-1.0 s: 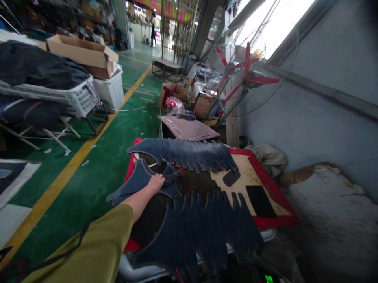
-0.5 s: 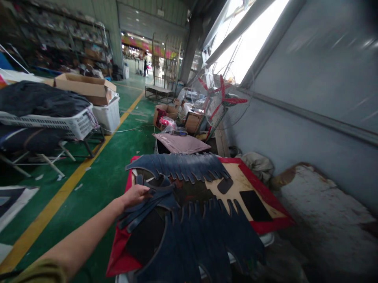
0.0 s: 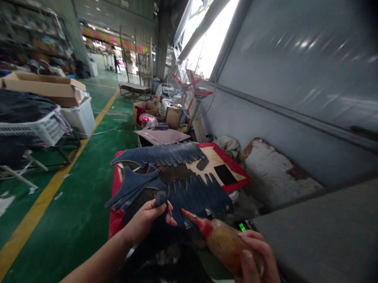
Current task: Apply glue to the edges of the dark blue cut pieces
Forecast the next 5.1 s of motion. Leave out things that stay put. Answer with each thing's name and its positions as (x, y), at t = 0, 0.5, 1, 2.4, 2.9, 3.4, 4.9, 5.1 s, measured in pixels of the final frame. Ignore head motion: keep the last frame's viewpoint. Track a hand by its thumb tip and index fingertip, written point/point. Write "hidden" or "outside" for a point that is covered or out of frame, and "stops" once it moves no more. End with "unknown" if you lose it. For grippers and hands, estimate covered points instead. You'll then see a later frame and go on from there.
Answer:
glue bottle with red nozzle: (227, 244) outside outside (254, 262) (240, 277) (235, 260) hidden (234, 250)
dark blue cut piece: (156, 220) (185, 251) (177, 262) (190, 234) (142, 218) (142, 212) (204, 216) (207, 214)
left hand: (167, 206)/(170, 211) (204, 247)/(196, 255) (200, 253)/(194, 262) (196, 238)/(196, 241) (183, 226)/(194, 221) (180, 227)/(192, 221) (214, 181)/(224, 177) (216, 188)/(224, 183)
right hand: (248, 255)/(246, 249) outside outside (275, 263)/(267, 257) (257, 266)/(252, 262) (249, 253)/(245, 252) unknown

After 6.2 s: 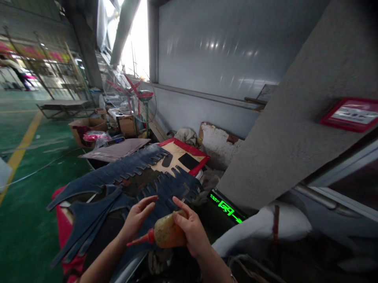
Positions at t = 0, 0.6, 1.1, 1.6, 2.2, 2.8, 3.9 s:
glue bottle with red nozzle: (168, 232) (203, 222) (199, 220) (198, 220) (192, 219) (204, 227) (198, 236)
dark blue cut piece: (148, 226) (160, 224) (157, 229) (155, 236) (152, 238) (154, 225) (154, 231)
left hand: (160, 208)/(160, 203) (170, 198)/(171, 203) (165, 204)/(168, 210) (164, 208)/(165, 215) (164, 211)/(166, 217) (151, 217)/(161, 209) (150, 218)/(160, 210)
right hand: (174, 213)/(174, 199) (214, 219)/(215, 212) (207, 225)/(208, 222) (203, 227)/(205, 224) (200, 224)/(202, 220) (215, 220)/(214, 219) (208, 223)/(207, 223)

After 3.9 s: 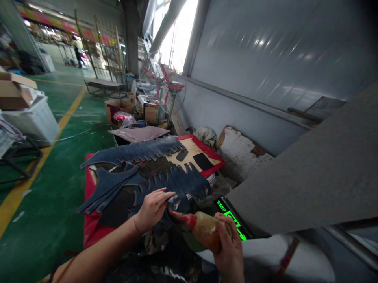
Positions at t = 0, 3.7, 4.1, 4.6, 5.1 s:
glue bottle with red nozzle: (207, 230) (166, 225) (194, 264) outside (210, 264)
dark blue cut piece: (108, 180) (114, 219) (138, 240) (142, 257) (151, 231)
left hand: (166, 198)/(176, 195) (113, 202)/(119, 212) (143, 237)/(143, 247) (158, 254)/(153, 264) (150, 243)/(153, 249)
right hand: (221, 222)/(218, 222) (179, 229)/(180, 223) (206, 277)/(207, 271) outside (228, 270)/(226, 263)

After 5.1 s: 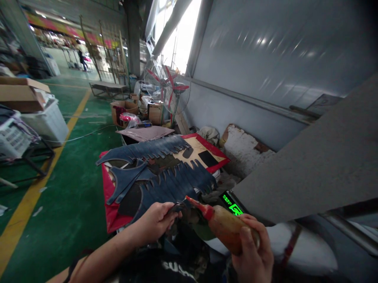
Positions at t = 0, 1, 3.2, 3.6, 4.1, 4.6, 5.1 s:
glue bottle with red nozzle: (228, 227) (214, 224) (229, 242) (222, 231) (206, 217) (216, 221) (227, 225)
dark blue cut piece: (172, 211) (136, 200) (186, 189) (186, 199) (176, 212) (192, 214) (178, 204)
left hand: (178, 214)/(179, 220) (166, 205)/(174, 203) (195, 162)/(194, 164) (185, 170)/(190, 169) (188, 210)/(187, 203) (201, 209)/(198, 208) (189, 191)/(189, 199)
right hand: (243, 229)/(241, 226) (225, 219)/(224, 217) (243, 236)/(230, 229) (238, 226)/(224, 213) (221, 211)/(214, 205) (234, 220)/(227, 213) (239, 233)/(243, 229)

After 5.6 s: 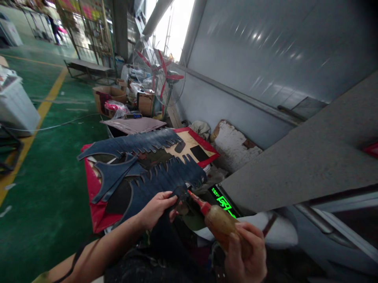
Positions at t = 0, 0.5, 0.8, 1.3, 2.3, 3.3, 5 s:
glue bottle with red nozzle: (223, 226) (217, 229) (220, 228) (222, 231) (218, 241) (209, 231) hidden
dark blue cut piece: (165, 224) (167, 231) (166, 233) (166, 233) (167, 217) (165, 205) (156, 195)
left hand: (180, 196)/(179, 205) (183, 203)/(181, 209) (184, 205)/(183, 211) (183, 205)/(182, 212) (166, 205)/(179, 204) (165, 206)/(176, 207) (147, 182)/(150, 196)
right hand: (229, 235)/(233, 232) (224, 235)/(227, 232) (227, 235)/(230, 233) (232, 237)/(234, 234) (233, 230)/(231, 229) (220, 220)/(218, 219) unknown

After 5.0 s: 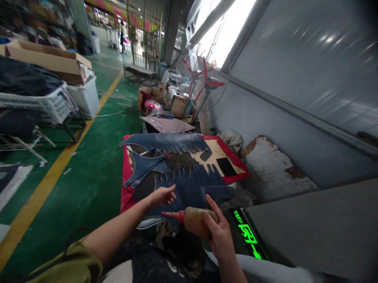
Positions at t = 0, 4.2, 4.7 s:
dark blue cut piece: (142, 165) (156, 272) (159, 270)
left hand: (178, 182)/(177, 196) (172, 255)/(169, 248) (176, 257)/(171, 257)

